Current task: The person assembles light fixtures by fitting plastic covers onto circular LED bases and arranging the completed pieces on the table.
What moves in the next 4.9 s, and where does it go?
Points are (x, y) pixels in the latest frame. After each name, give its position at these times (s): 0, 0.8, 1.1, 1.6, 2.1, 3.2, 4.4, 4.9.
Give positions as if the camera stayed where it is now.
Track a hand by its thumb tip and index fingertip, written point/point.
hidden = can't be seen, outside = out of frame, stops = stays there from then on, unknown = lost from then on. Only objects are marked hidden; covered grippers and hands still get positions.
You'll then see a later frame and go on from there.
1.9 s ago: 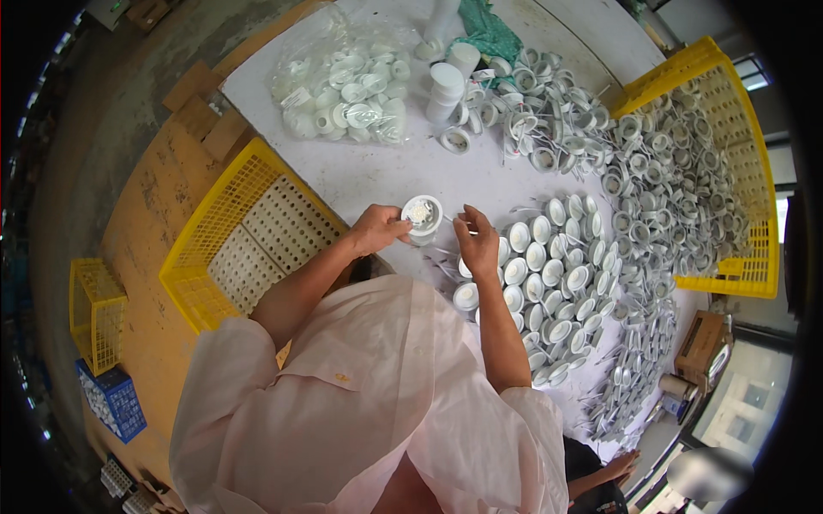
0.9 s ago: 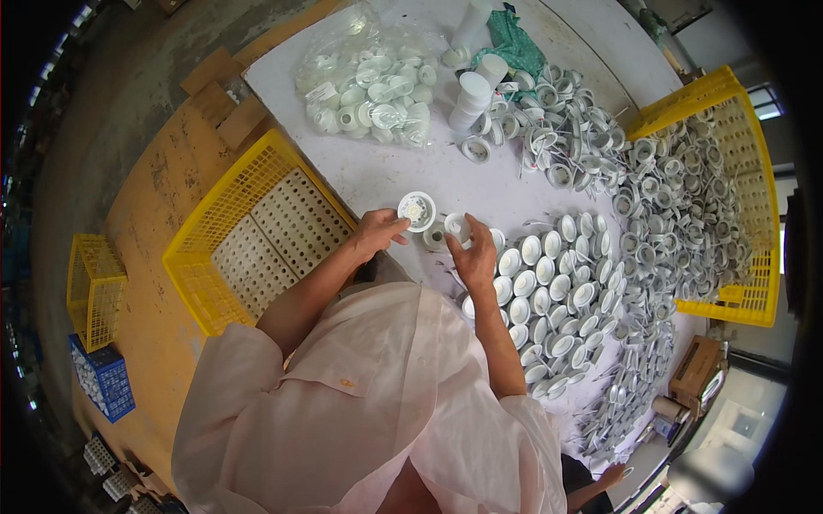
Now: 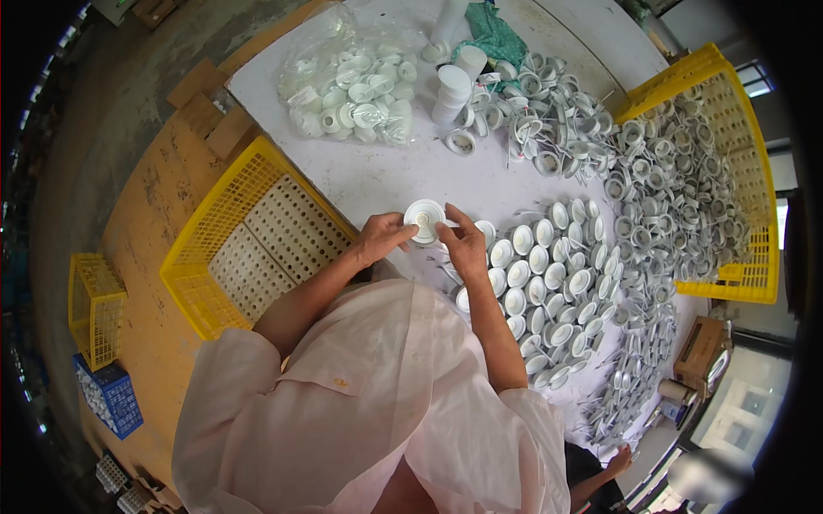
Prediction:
round white LED base with wire: (424, 220) (431, 221) (433, 223) (434, 225) (448, 220) (493, 222) (506, 215) (506, 215)
white plastic cover with center hole: (424, 221) (431, 223) (433, 225) (434, 226) (448, 221) (493, 222) (506, 215) (506, 215)
round white LED base with wire: (548, 163) (548, 163) (548, 163) (548, 163) (548, 163) (548, 163) (551, 190) (538, 240)
left hand: (416, 229)/(416, 229) (419, 229)/(419, 227) (421, 229)/(422, 228) (422, 230)/(422, 229) (437, 226)/(435, 224) (488, 215)/(479, 212) (482, 218)/(486, 209) (539, 220)/(526, 217)
right hand: (436, 227)/(447, 208) (440, 225)/(446, 217) (443, 226)/(449, 217) (444, 228)/(450, 219) (461, 226)/(470, 218) (548, 270)/(552, 265) (560, 195)/(564, 198) (550, 235)/(553, 227)

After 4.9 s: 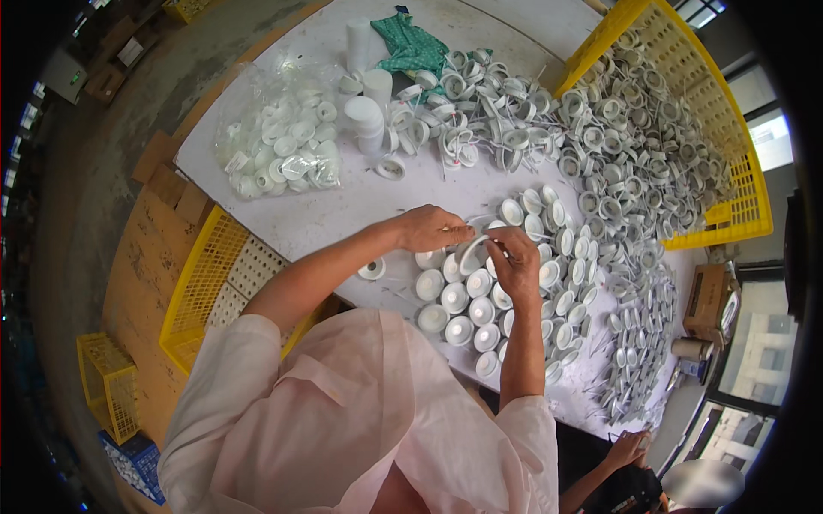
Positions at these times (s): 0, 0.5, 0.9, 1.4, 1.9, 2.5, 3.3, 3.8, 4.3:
round white LED base with wire: (472, 254) (442, 261) (421, 273) (415, 261) (374, 241) (332, 249) (356, 255) (361, 260) (366, 261)
left hand: (471, 233)/(462, 231) (432, 257)/(437, 259) (412, 281)/(414, 274) (407, 276)/(408, 269) (368, 254)/(374, 252) (330, 261)/(335, 260) (350, 264)/(356, 262) (356, 267)/(358, 266) (360, 269)/(365, 268)
right hand: (488, 244)/(489, 235) (440, 280)/(471, 230) (420, 300)/(425, 245) (423, 269)/(428, 251) (399, 251)/(404, 239) (377, 282)/(381, 249) (365, 274)/(373, 239) (368, 272)/(379, 234) (383, 255)/(388, 247)

